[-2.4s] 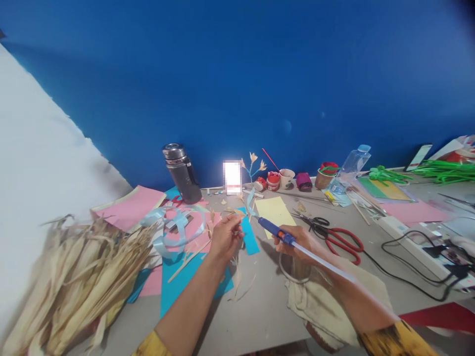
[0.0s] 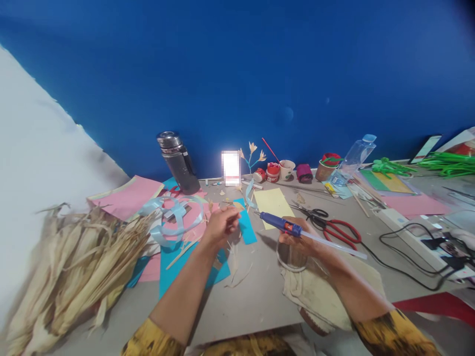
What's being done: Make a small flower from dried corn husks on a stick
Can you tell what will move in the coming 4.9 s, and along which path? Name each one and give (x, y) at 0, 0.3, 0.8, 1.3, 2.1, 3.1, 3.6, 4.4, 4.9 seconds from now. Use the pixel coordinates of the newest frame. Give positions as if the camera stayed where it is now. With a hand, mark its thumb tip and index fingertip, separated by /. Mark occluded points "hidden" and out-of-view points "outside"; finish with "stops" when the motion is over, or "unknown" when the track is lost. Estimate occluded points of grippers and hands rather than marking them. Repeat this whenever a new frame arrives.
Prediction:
blue hot glue gun: (281, 224) (281, 225) (281, 228) (280, 231) (281, 232) (275, 216) (273, 224) stops
small corn husk petal: hidden (219, 209) (242, 223) (248, 224) (249, 224) (211, 226) (232, 227) (259, 205) (258, 206)
left hand: (241, 210)/(236, 216) (222, 205)/(219, 208) (239, 223)/(240, 225) (246, 226)/(249, 227) (242, 225)/(247, 227) (208, 224)/(212, 226) (225, 228)/(231, 227) (227, 252)/(226, 258) (226, 258)/(225, 261)
right hand: (279, 237)/(285, 239) (278, 237)/(283, 239) (279, 244)/(281, 242) (279, 247)/(283, 246) (276, 246)/(292, 244) (278, 223)/(276, 219) (237, 229)/(238, 232) (263, 205)/(263, 207) (263, 206)/(262, 210)

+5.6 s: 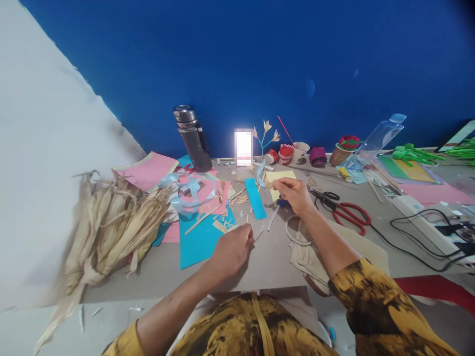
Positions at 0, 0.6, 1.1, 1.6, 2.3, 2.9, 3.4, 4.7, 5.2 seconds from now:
small corn husk petal: (270, 184) (264, 191) (264, 190) (265, 186) (267, 186) (268, 183) (271, 184) (269, 188) (267, 186)
left hand: (248, 239)/(250, 244) (214, 217)/(217, 220) (219, 215)/(217, 219) (218, 212)/(221, 215) (234, 188)/(237, 190) (237, 175)/(238, 175) (254, 220)/(250, 223) (243, 224)/(247, 230) (235, 201)/(238, 202)

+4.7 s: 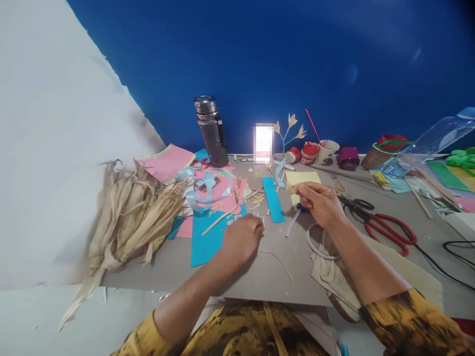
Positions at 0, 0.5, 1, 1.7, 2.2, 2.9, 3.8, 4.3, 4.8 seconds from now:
small corn husk petal: (292, 189) (291, 188) (288, 184) (286, 188) (291, 183) (287, 190) stops
left hand: (260, 226)/(263, 232) (252, 199)/(255, 200) (270, 202)/(269, 203) (283, 207)/(285, 205) (283, 201)/(283, 201) (293, 208)/(284, 197) (282, 198)/(276, 197) stops
right hand: (299, 187)/(296, 190) (299, 186)/(294, 189) (295, 184)/(292, 186) (289, 188)/(285, 192) (296, 183)/(292, 185) (289, 191)/(285, 192) (285, 193)/(284, 194) (288, 192)/(287, 193) (289, 192)/(288, 195)

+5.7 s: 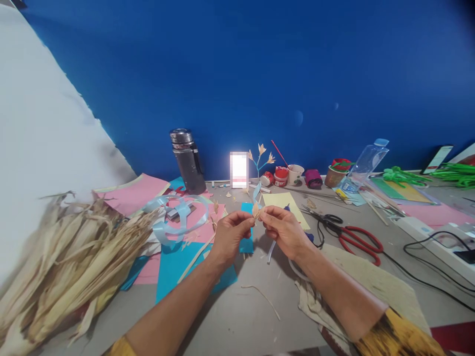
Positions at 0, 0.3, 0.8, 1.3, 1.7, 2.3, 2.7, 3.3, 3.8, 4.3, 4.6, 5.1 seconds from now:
thin stick with corn husk flower bud: (255, 215) (254, 216) (252, 216) (245, 210) (249, 213) (252, 216) (250, 216) (249, 212) (251, 213) (250, 213) (253, 216) (255, 218)
left hand: (256, 219)/(253, 221) (257, 218)/(253, 224) (254, 218)/(251, 223) (247, 213)/(243, 216) (249, 215)/(247, 217) (256, 219)/(252, 223) (252, 217)/(248, 219) (250, 216)/(246, 218) (252, 217)/(247, 219) (252, 217)/(247, 217) (252, 218)/(249, 218) (255, 222)/(251, 222)

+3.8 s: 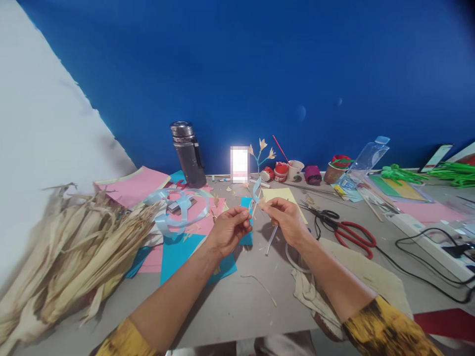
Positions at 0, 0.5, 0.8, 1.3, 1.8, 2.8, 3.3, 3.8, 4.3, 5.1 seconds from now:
small corn husk petal: (260, 205) (258, 206) (256, 206) (258, 207) (256, 210) (256, 209) (256, 208) (256, 210) (257, 209) (251, 204)
left hand: (252, 212)/(247, 213) (252, 212)/(247, 211) (252, 213)/(249, 213) (255, 216)/(251, 216) (256, 219)/(249, 218) (256, 219)/(250, 220) (256, 218)/(245, 213) (259, 219)/(249, 216) (256, 216)/(246, 216) (247, 210)/(240, 211)
right hand: (264, 205)/(267, 210) (260, 209)/(264, 213) (260, 210)/(264, 214) (261, 213)/(266, 216) (260, 215)/(264, 216) (259, 216)/(263, 217) (260, 215)/(260, 212) (261, 213)/(258, 212) (264, 211)/(265, 217) (254, 218)/(252, 215)

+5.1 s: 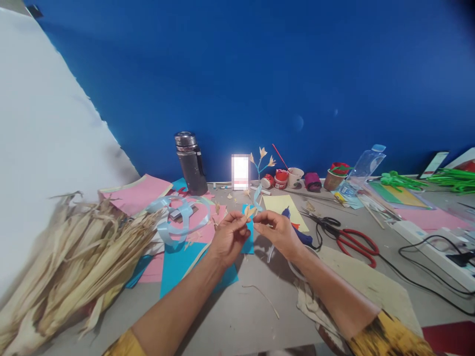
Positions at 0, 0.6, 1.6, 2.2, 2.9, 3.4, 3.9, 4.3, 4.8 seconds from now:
thin stick with corn husk flower bud: (249, 215) (251, 215) (254, 218) (253, 216) (254, 220) (255, 222) (259, 219) (257, 221) (260, 219)
small corn husk petal: (252, 212) (254, 213) (256, 215) (256, 214) (256, 216) (258, 219) (263, 217) (260, 217) (263, 215)
left hand: (249, 218)/(241, 219) (250, 219)/(243, 219) (254, 222)/(247, 222) (253, 220)/(245, 221) (256, 223)/(247, 222) (257, 225)/(249, 223) (260, 228)/(253, 223) stops
right hand: (255, 225)/(254, 223) (256, 225)/(254, 224) (261, 218)/(261, 223) (252, 224)/(252, 222) (254, 228)/(257, 227) (255, 230)/(260, 230) (260, 225)/(263, 227) (257, 225)/(261, 228) (260, 222)/(258, 227)

